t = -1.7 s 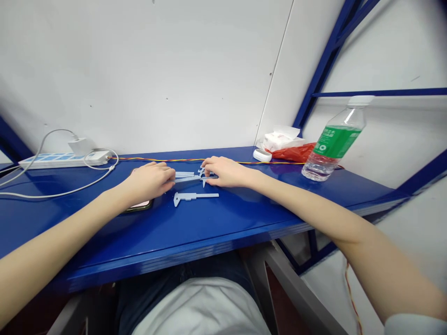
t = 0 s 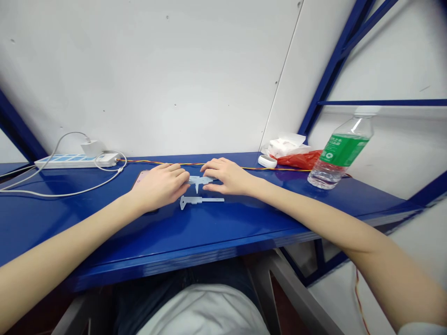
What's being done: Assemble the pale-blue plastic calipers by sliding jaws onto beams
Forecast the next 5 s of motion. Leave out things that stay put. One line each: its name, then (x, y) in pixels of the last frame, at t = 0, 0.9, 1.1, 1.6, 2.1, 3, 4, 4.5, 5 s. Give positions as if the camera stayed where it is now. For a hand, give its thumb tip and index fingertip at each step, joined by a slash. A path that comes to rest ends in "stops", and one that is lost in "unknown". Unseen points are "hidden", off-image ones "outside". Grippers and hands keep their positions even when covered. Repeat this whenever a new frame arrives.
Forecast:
pale-blue caliper beam: (191, 181) (193, 178) (193, 180) (188, 187) (187, 178) (208, 189) stops
pale-blue caliper sliding jaw: (203, 181) (200, 178) (199, 180) (196, 188) (199, 181) (200, 188) stops
left hand: (188, 184)/(182, 184) (187, 193)/(182, 187) (186, 185)/(183, 180) (180, 190)/(181, 190) (178, 181)/(174, 187) (173, 175)/(174, 175) (182, 172)/(183, 174) (180, 171)/(181, 173) (179, 173)/(179, 173)
right hand: (203, 188)/(204, 182) (199, 185)/(200, 179) (198, 185)/(200, 179) (195, 192)/(197, 186) (198, 188)/(202, 182) (207, 178)/(206, 175) (217, 175)/(217, 173) (216, 175)/(217, 174) (210, 172)/(213, 170)

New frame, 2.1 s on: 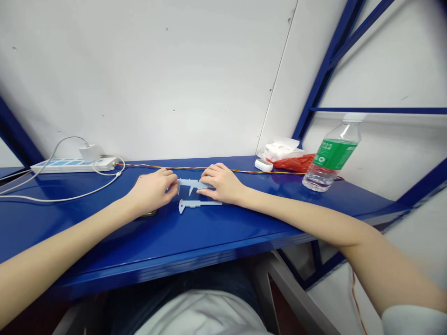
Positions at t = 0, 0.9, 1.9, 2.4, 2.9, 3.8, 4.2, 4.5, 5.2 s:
pale-blue caliper beam: (186, 182) (206, 193) stops
pale-blue caliper beam: (186, 184) (186, 184) (189, 178) (187, 177) stops
pale-blue caliper sliding jaw: hidden (207, 182) (211, 179) (209, 179) (209, 177) (207, 173) stops
left hand: (177, 185)/(173, 191) (173, 180)/(173, 179) (181, 176)/(182, 178) (179, 175)/(180, 177) (178, 177)/(178, 177) (177, 177)/(176, 178) (176, 178)/(175, 178) (175, 178)/(174, 180) (174, 179)/(171, 180)
right hand: (197, 192)/(201, 186) (205, 182)/(204, 179) (214, 179)/(215, 177) (214, 178)/(215, 178) (208, 176)/(211, 174) stops

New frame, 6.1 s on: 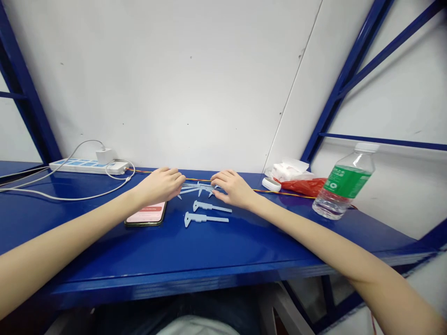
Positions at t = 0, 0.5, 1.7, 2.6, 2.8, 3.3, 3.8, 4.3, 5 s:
pale-blue caliper beam: (191, 185) (190, 186) (188, 183) (195, 190) (187, 189) (195, 191) (203, 202) stops
pale-blue caliper sliding jaw: (207, 188) (206, 188) (206, 187) (206, 192) (201, 190) (202, 192) (195, 205) stops
left hand: (182, 185)/(179, 184) (182, 187)/(178, 185) (181, 186)/(174, 188) (180, 197)/(184, 199) (176, 186)/(179, 184) (186, 198)/(185, 198) (177, 200)/(177, 197) (177, 200)/(176, 204) (172, 200)/(174, 203)
right hand: (212, 191)/(212, 188) (212, 190)/(211, 188) (211, 191)/(211, 188) (203, 200)/(203, 198) (207, 195)/(208, 192) (206, 196)/(208, 194) (213, 196)/(215, 193) (220, 193)/(221, 195) (232, 195)/(231, 199)

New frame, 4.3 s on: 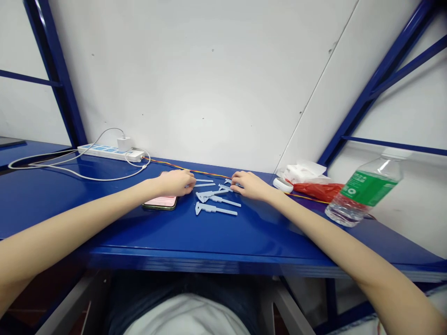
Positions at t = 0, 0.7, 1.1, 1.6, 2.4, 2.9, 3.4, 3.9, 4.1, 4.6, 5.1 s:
pale-blue caliper beam: (200, 185) (200, 190) (200, 188) (200, 179) (201, 173) (201, 173) (204, 176) (201, 172) (201, 173) (204, 178) (207, 181)
pale-blue caliper sliding jaw: (226, 188) (228, 189) (228, 187) (224, 184) (222, 178) (221, 177) (218, 178) (222, 175) (221, 176) (216, 179) (216, 183)
left hand: (191, 188)/(189, 192) (186, 187)/(187, 191) (188, 188)/(187, 188) (190, 178)/(189, 179) (191, 173)/(189, 175) (190, 172)/(188, 173) (194, 174)/(192, 176) (190, 171)/(188, 171) (190, 172)/(188, 171) (196, 175)/(193, 176) (202, 182)/(200, 181)
right hand: (231, 186)/(232, 188) (243, 189)/(242, 194) (239, 187)/(240, 192) (235, 184)/(234, 187) (233, 180)/(230, 182) (234, 179)/(230, 180) (231, 179)/(227, 181) (235, 176)/(232, 178) (235, 177)/(232, 179) (230, 180)/(227, 182) (220, 186)/(220, 183)

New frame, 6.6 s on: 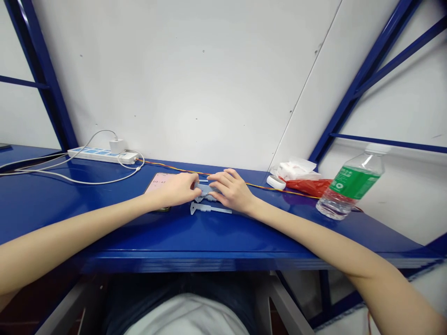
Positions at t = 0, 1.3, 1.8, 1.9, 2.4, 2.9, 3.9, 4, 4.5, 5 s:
pale-blue caliper beam: (202, 187) (203, 184) (217, 194) stops
pale-blue caliper beam: (203, 181) (203, 181) (203, 181) (203, 181) (197, 188) (197, 189) (199, 174) stops
pale-blue caliper sliding jaw: hidden hidden hidden hidden (227, 182) (226, 183) (218, 176) (216, 176) (212, 180) (213, 178)
left hand: (195, 188)/(193, 190) (197, 188)/(195, 191) (185, 185)/(186, 183) (185, 186)/(185, 185) (183, 187)/(186, 191) (185, 187)/(185, 187) (188, 175)/(185, 175) (189, 175)/(185, 175) (195, 179)/(191, 179) (196, 177)/(190, 173)
right hand: (210, 191)/(209, 189) (210, 188)/(213, 184) (213, 193)/(212, 189) (219, 185)/(219, 183) (231, 183)/(234, 185) (235, 181)/(235, 185) (229, 175)/(225, 177) (228, 175)/(224, 177) (217, 183)/(216, 178) (218, 180)/(219, 178)

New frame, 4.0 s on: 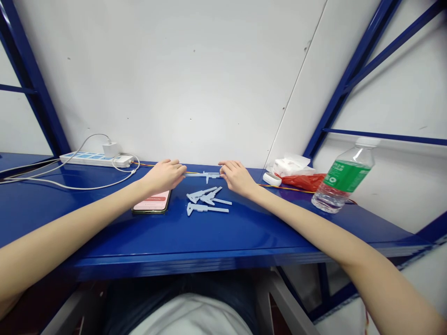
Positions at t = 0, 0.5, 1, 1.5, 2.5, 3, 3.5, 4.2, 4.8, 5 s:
pale-blue caliper beam: (213, 193) (213, 193) (213, 193) (213, 193) (213, 193) (214, 193) (217, 188) (201, 176) (199, 175) (198, 171)
pale-blue caliper sliding jaw: (207, 196) (207, 196) (207, 196) (207, 196) (207, 196) (209, 195) (211, 191) (209, 175) (211, 177) (220, 172)
pale-blue caliper beam: (193, 174) (196, 178) (196, 175) (199, 181) (200, 185) hidden hidden (207, 187) stops
pale-blue caliper sliding jaw: (212, 175) (208, 179) (209, 177) (206, 182) (206, 186) hidden hidden (200, 187) stops
left hand: (184, 176)/(181, 176) (191, 180)/(187, 179) (191, 177)/(185, 174) (196, 185)/(195, 180) (196, 188)/(190, 193) (198, 196)/(206, 191) (200, 199)/(201, 196) (200, 178)/(195, 185) (198, 175)/(190, 183) (188, 170)/(183, 178)
right hand: (223, 174)/(220, 176) (213, 183)/(212, 177) (214, 180)/(215, 177) (211, 183)/(212, 181) (209, 191)/(211, 189) (218, 197)/(219, 197) (219, 190)/(218, 189) (216, 178)/(216, 175) (210, 180)/(211, 177) (219, 176)/(219, 174)

